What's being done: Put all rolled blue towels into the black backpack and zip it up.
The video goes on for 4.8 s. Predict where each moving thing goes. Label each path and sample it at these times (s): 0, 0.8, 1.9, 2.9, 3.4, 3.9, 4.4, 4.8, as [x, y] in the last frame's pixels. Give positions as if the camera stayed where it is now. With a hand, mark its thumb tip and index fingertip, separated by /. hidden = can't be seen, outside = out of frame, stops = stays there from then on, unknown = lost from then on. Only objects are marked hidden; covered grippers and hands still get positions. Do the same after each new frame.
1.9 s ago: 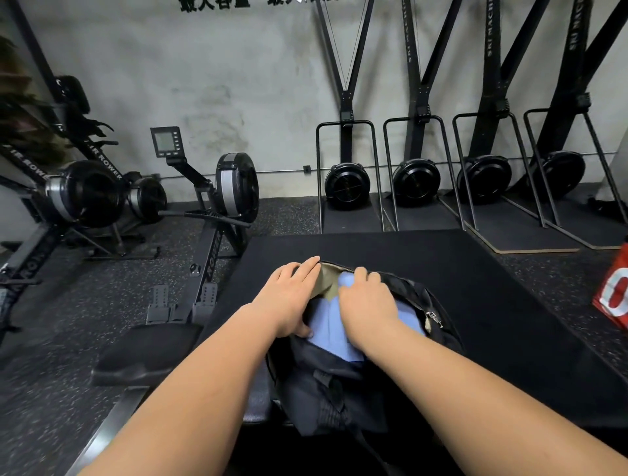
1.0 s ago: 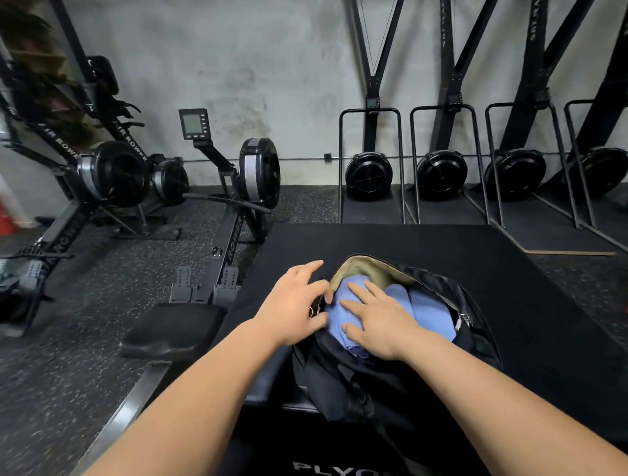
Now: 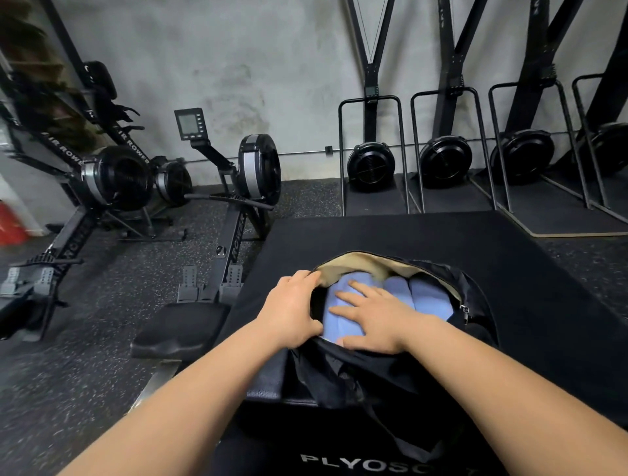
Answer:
black duffel bag: [392, 343] [387, 330] [392, 324] [405, 352] [411, 363] [407, 353] [399, 357] [400, 352]
rolled blue towel: [349, 306] [356, 300] [385, 285] [390, 284] [405, 296] [423, 319] [396, 318] [380, 311]
rolled blue towel: [398, 294] [398, 294] [398, 294] [398, 294] [398, 294] [398, 294] [412, 328] [425, 314]
rolled blue towel: [432, 299] [432, 299] hidden [455, 325] [462, 335] [463, 320] [438, 325] [460, 314]
left hand: [316, 324]/[322, 279] [320, 288]/[341, 256] [354, 268]/[360, 230] [441, 348]/[463, 321] [449, 358]/[456, 318] [394, 344]/[404, 290] [390, 348]/[397, 297] [352, 341]/[357, 296]
right hand: [339, 342]/[331, 309] [331, 288]/[327, 279] [370, 299]/[375, 272] [477, 346]/[474, 342] [480, 373]/[488, 374] [451, 352]/[429, 278] [409, 352]/[397, 302] [450, 346]/[427, 280]

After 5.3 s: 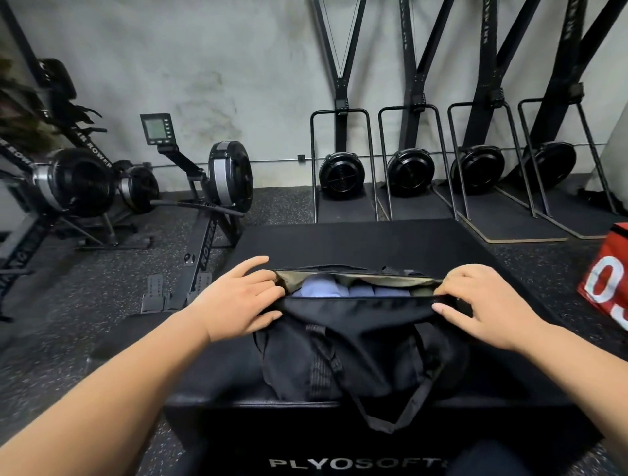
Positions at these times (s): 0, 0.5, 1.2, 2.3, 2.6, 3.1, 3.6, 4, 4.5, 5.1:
black duffel bag: [358, 337] [357, 315] [359, 331] [364, 334] [362, 331] [356, 328] [357, 329] [359, 330] [366, 329] [365, 334]
left hand: [280, 311]/[271, 298] [262, 282]/[272, 258] [263, 278]/[263, 280] [443, 276]/[438, 253] [456, 278]/[451, 264] [452, 278]/[452, 273] [457, 281]/[456, 267] [451, 267]/[451, 269] [401, 266]/[404, 274] [358, 261]/[357, 269]
right hand: [438, 306]/[440, 302] [441, 258]/[452, 266] [438, 284]/[437, 280] [459, 289]/[456, 277] [460, 290]/[459, 280] [460, 284]/[458, 278] [470, 276]/[467, 274] [462, 279]/[455, 266] [459, 285]/[459, 280] [408, 281]/[411, 280]

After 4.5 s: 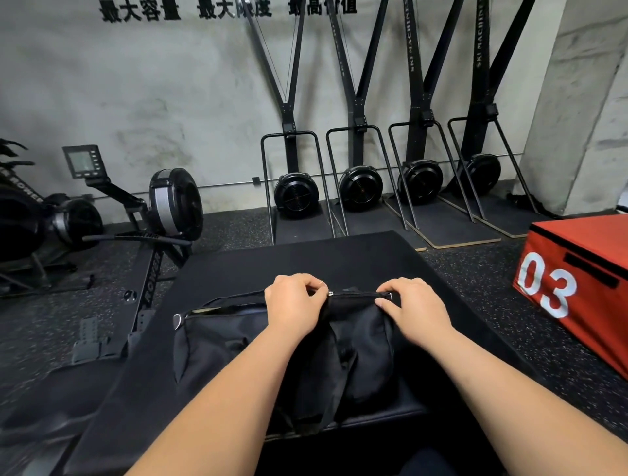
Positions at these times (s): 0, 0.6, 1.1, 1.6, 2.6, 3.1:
black duffel bag: [292, 355] [292, 360] [279, 361] [275, 360] [331, 274] [339, 281]
left hand: [323, 287]/[324, 295] [280, 286]/[280, 295] [234, 295]/[235, 303] [164, 310]/[164, 307] [268, 231]/[273, 233] [292, 259]/[287, 245]
right hand: [378, 300]/[379, 294] [331, 301]/[335, 299] [285, 306]/[288, 304] [287, 302]/[287, 300] [365, 227]/[365, 227] [349, 259]/[347, 251]

